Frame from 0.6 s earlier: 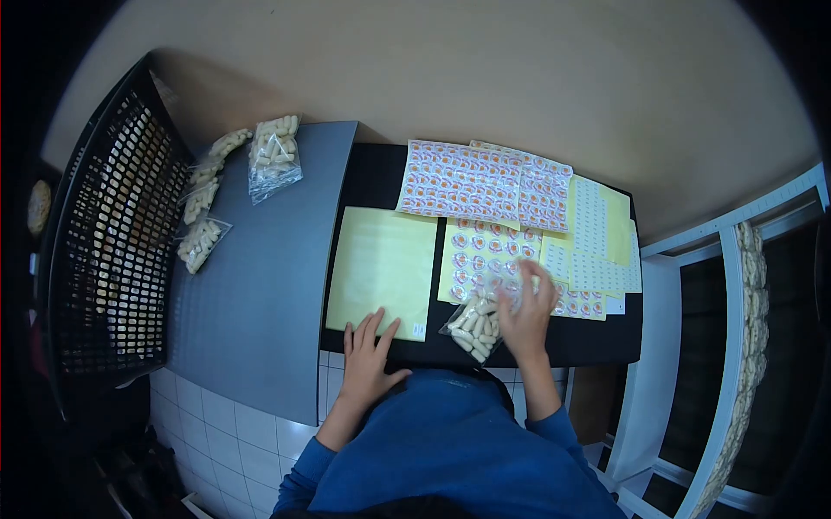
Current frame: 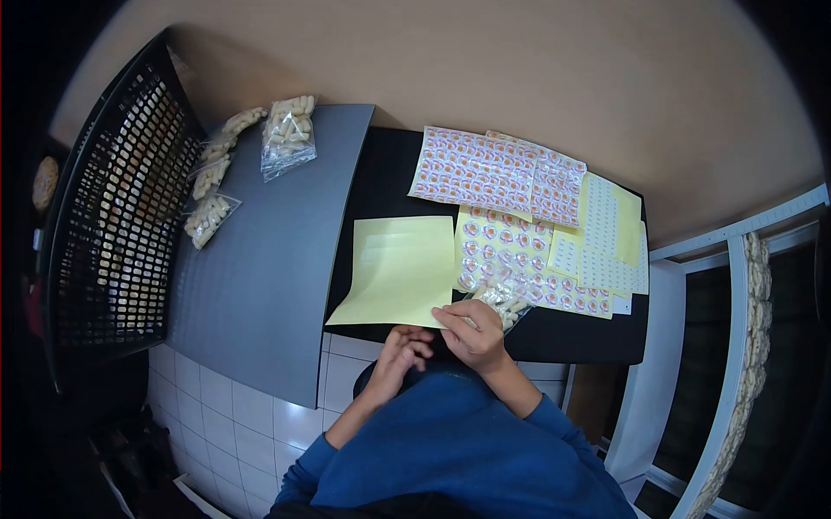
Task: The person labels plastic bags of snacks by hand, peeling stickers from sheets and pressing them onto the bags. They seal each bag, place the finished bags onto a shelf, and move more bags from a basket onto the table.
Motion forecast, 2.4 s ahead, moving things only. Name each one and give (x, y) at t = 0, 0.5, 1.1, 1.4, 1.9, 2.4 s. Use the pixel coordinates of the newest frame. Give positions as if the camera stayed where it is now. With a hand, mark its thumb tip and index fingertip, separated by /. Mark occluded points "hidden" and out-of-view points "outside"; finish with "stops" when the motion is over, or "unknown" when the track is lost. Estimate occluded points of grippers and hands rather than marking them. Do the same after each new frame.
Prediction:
clear bag of snacks: (501, 302) (501, 302) (501, 302) (501, 302) (501, 302) (535, 327)
small white label sticker: (432, 316) (436, 316) (440, 317) (442, 317) (554, 283) (520, 315)
left hand: (415, 348)/(417, 334) (425, 322)/(432, 309) (428, 320)/(437, 317) (420, 311)/(433, 313) (472, 310)/(461, 290) (500, 317)/(498, 294)
right hand: (443, 320)/(439, 311) (446, 323)/(443, 305) (447, 324)/(447, 315) (455, 326)/(458, 317) (529, 308)/(556, 285) (532, 316)/(528, 310)

